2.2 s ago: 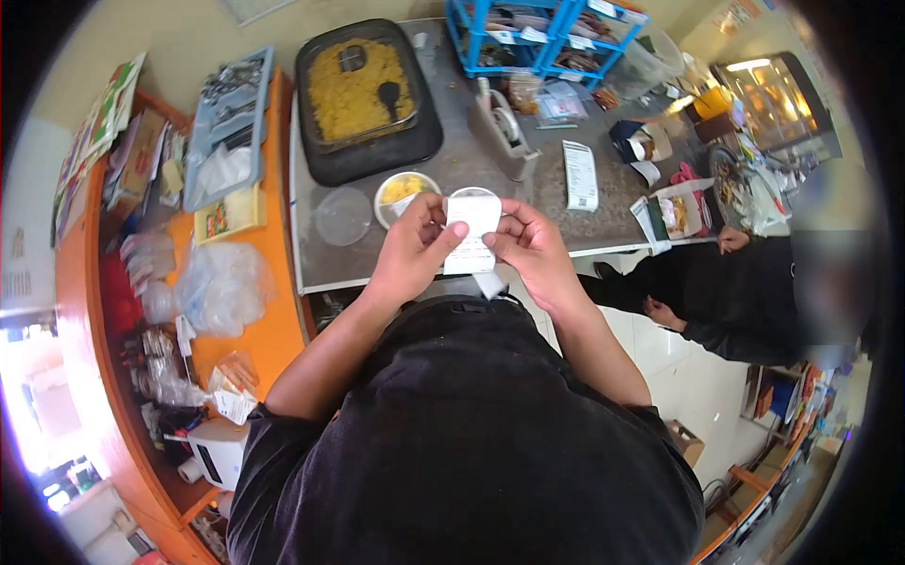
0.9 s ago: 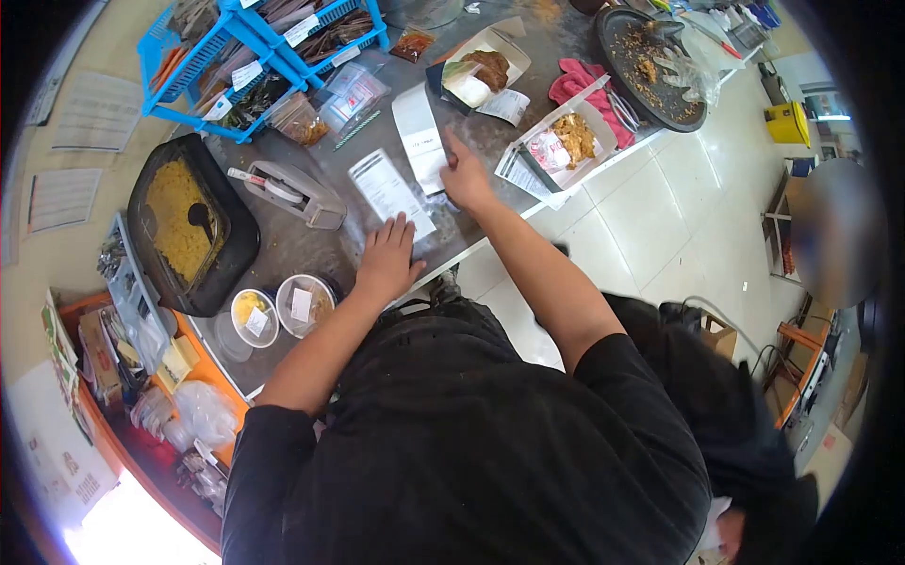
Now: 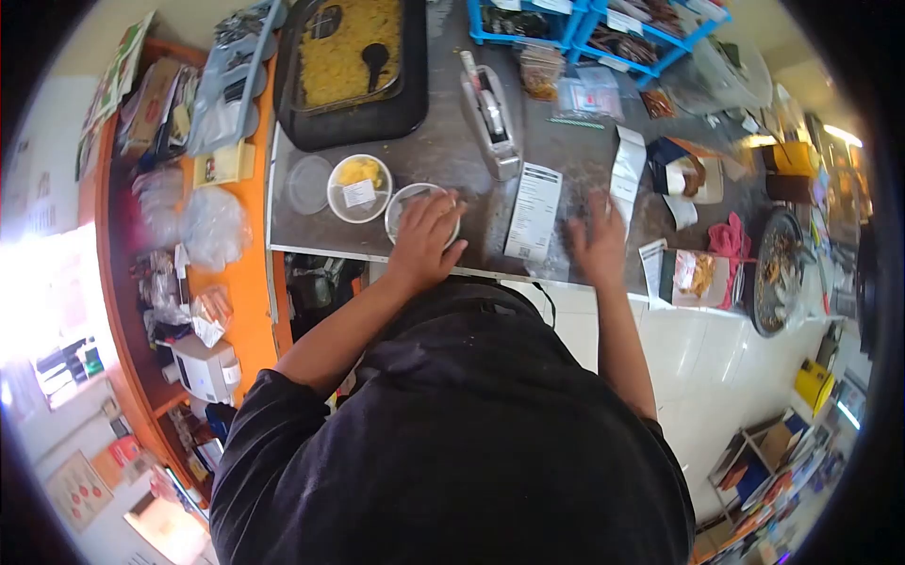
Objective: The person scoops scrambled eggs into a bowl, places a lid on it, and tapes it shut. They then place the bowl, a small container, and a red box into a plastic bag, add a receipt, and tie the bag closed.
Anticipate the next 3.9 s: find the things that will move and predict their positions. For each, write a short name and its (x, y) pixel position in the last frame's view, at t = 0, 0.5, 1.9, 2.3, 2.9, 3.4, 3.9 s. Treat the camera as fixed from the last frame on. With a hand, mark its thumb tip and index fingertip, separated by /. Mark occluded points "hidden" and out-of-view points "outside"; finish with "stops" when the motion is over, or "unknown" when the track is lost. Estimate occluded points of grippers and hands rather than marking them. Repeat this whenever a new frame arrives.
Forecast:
lidded bowl of brown food: (420, 218) (449, 198) stops
clear plastic carrier bag: hidden hidden (208, 233) (197, 241) (123, 259) (173, 187) (254, 195)
left hand: (464, 246)/(465, 210) (383, 197)/(365, 166) (226, 236)/(223, 237) (210, 242)/(211, 243) (111, 249)/(122, 251) (157, 257)/(164, 190) (207, 205)/(220, 208)
right hand: (574, 223)/(594, 189) (544, 213)/(547, 176) (320, 133)/(345, 114) (313, 143)/(335, 126) (163, 250)/(155, 215) (202, 142)/(207, 140) (317, 158)/(359, 141)

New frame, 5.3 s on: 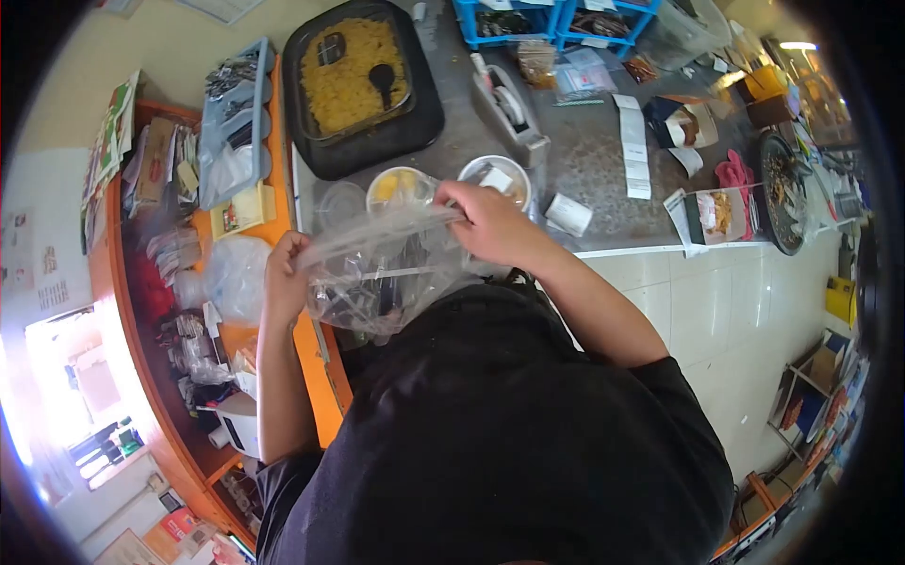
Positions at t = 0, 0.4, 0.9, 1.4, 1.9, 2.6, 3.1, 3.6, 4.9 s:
lidded bowl of scrambled eggs: (400, 196) (400, 196) (400, 196) (394, 202) (405, 177) (349, 230) stops
lidded bowl of brown food: (495, 186) (495, 186) (495, 186) (495, 186) (495, 186) (495, 186) (486, 187) (442, 188) (289, 240)
clear plastic carrier bag: (382, 266) (276, 277) (304, 273) (294, 267) (295, 255) (343, 234) (338, 232) (317, 240) (292, 239)
left hand: (311, 255)/(309, 244) (212, 282)/(205, 252) (293, 272)/(303, 261) (252, 284)/(231, 262) (262, 248)/(260, 240) (299, 233)/(311, 244) (274, 272)/(268, 252) (257, 253)/(271, 256) (210, 237)/(236, 210)
right hand: (452, 222)/(441, 199) (334, 292)/(323, 275) (327, 292)/(341, 278) (378, 229)/(355, 175) (386, 209)/(369, 133) (340, 261)/(323, 203) (479, 222)/(477, 151) (417, 225)/(451, 137) (389, 186)/(383, 155)

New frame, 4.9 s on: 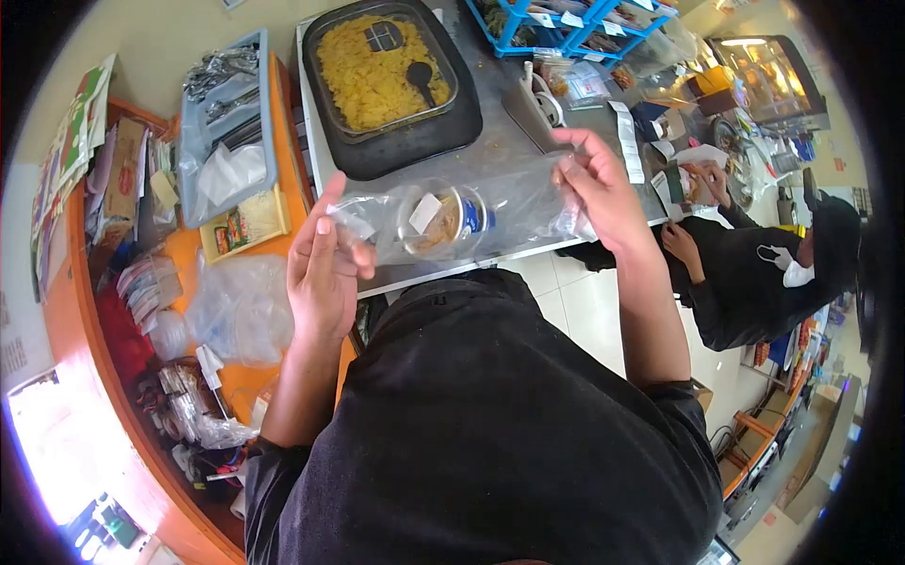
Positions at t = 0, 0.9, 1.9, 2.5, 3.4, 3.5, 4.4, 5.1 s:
lidded bowl of brown food: (434, 220) (512, 227) (481, 232) (486, 224) (489, 226) (494, 233) (484, 238) (431, 191)
clear plastic carrier bag: (460, 215) (524, 218) (488, 243) (492, 237) (509, 234) (515, 241) (512, 236) (444, 186)
left hand: (325, 216)/(345, 185) (503, 218)/(498, 158) (393, 224)/(379, 217) (527, 274)/(534, 235) (441, 220)/(439, 213) (444, 216)/(451, 208) (504, 206)/(507, 163) (363, 170)/(321, 117)
right hand: (565, 164)/(553, 137) (518, 242)/(506, 213) (492, 248)/(483, 223) (531, 260)/(537, 235) (493, 227)/(493, 234) (500, 230)/(497, 234) (511, 255)/(525, 242) (567, 152)/(574, 134)

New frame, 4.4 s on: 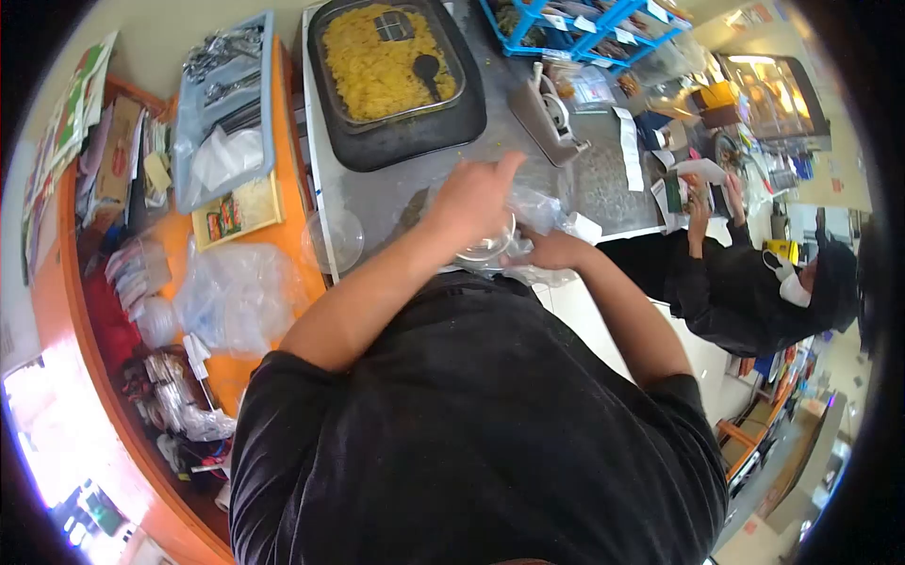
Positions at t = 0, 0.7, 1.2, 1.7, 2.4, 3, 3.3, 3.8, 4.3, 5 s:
printed order receipt: (581, 229) (581, 229) (585, 219) (650, 218) (561, 195) (564, 195) (553, 178) (554, 175) (555, 169) hidden
lidded bowl of brown food: (484, 237) (430, 190) stops
clear plastic carrier bag: (512, 237) (451, 184) (439, 183) stops
black mesh food cover: (396, 82) (396, 82) (396, 82) (396, 82) (396, 82) (396, 82) (396, 82) (396, 82) (389, 30) outside
left hand: (508, 207)/(515, 164) (371, 162)/(329, 104) (328, 201)/(261, 155) (622, 198)/(617, 189) (590, 222)/(596, 187) (565, 206)/(552, 171) (568, 197)/(540, 163) (267, 148)/(275, 142) (289, 76)/(309, 78) (377, 178)/(357, 92)
right hand: (509, 256)/(523, 243) (579, 158)/(587, 140) (595, 215)/(604, 200) (659, 245)/(665, 192) (541, 199)/(538, 170) (563, 149)/(578, 131) (559, 162)/(576, 145) (501, 115)/(502, 100) (498, 48)/(495, 25) (472, 133)/(504, 33)

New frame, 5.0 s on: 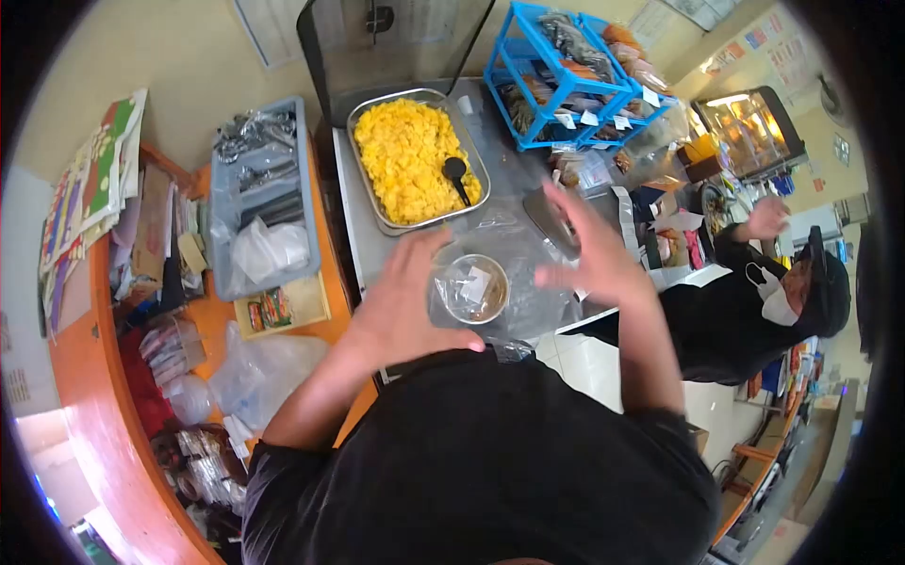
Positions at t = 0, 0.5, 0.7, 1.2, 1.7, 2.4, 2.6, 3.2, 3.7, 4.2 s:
clear plastic carrier bag: (488, 280) (490, 291) (480, 297) (472, 296) (494, 304) (495, 304) (482, 312) (470, 298) stops
black mesh food cover: (393, 40) (393, 40) (393, 40) (393, 40) (393, 40) (393, 40) (393, 40) (464, 104) (454, 43) (405, 32)
wrapped napkin packet: hidden hidden (226, 263) (194, 251) (500, 254) (511, 319) hidden hidden hidden hidden
left hand: (467, 313)/(447, 240) (393, 286)/(382, 263) (248, 260)/(221, 258) (195, 266)/(202, 263) (483, 297)/(490, 282) (460, 344)/(466, 340) (512, 321)/(520, 316) (431, 192)/(418, 134) (373, 45)/(367, 11) (334, 17)/(278, 7)
right hand: (536, 276)/(555, 184) (560, 280)/(565, 241) (547, 297)/(551, 266) (539, 303)/(542, 274) (555, 304)/(558, 275) (556, 292)/(561, 263) (506, 317)/(506, 273) (497, 333)/(498, 298) (501, 320)/(503, 287) (495, 306)/(496, 276)

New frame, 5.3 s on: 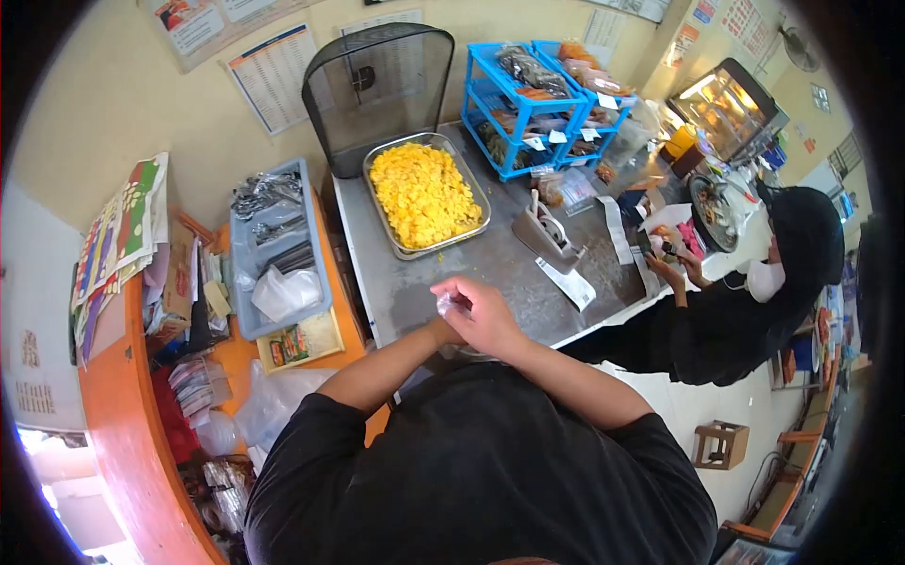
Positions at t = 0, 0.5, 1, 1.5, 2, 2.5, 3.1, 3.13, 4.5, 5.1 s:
lidded bowl of scrambled eggs: hidden hidden (507, 302) (533, 321) (475, 358) hidden hidden hidden hidden hidden
lidded bowl of brown food: hidden hidden (491, 282) (497, 308) (441, 343) (497, 313) (463, 333) stops
clear plastic carrier bag: (450, 308) (465, 325) (489, 279) (493, 304) (419, 346) (496, 334) (474, 338) (472, 338) (464, 340) (459, 355)
small twist tie: hidden hidden hidden hidden hidden hidden hidden hidden (415, 264) (474, 335)
left hand: (490, 334)/(488, 293) (495, 316)/(492, 307) (475, 199)/(482, 220) (564, 237)/(538, 260) (414, 292)/(433, 319) (478, 327)/(476, 315) (477, 325)/(475, 318) (477, 323)/(475, 314) (467, 323)/(471, 319) (463, 341)/(470, 336)
right hand: (446, 309)/(438, 291) (479, 339)/(465, 300) (503, 341)/(505, 321) (488, 356)/(491, 289) (473, 377)/(454, 330) (508, 315)/(479, 325) (424, 268)/(426, 260) (400, 284)/(400, 276) (421, 266)/(412, 265) (470, 338)/(474, 334)

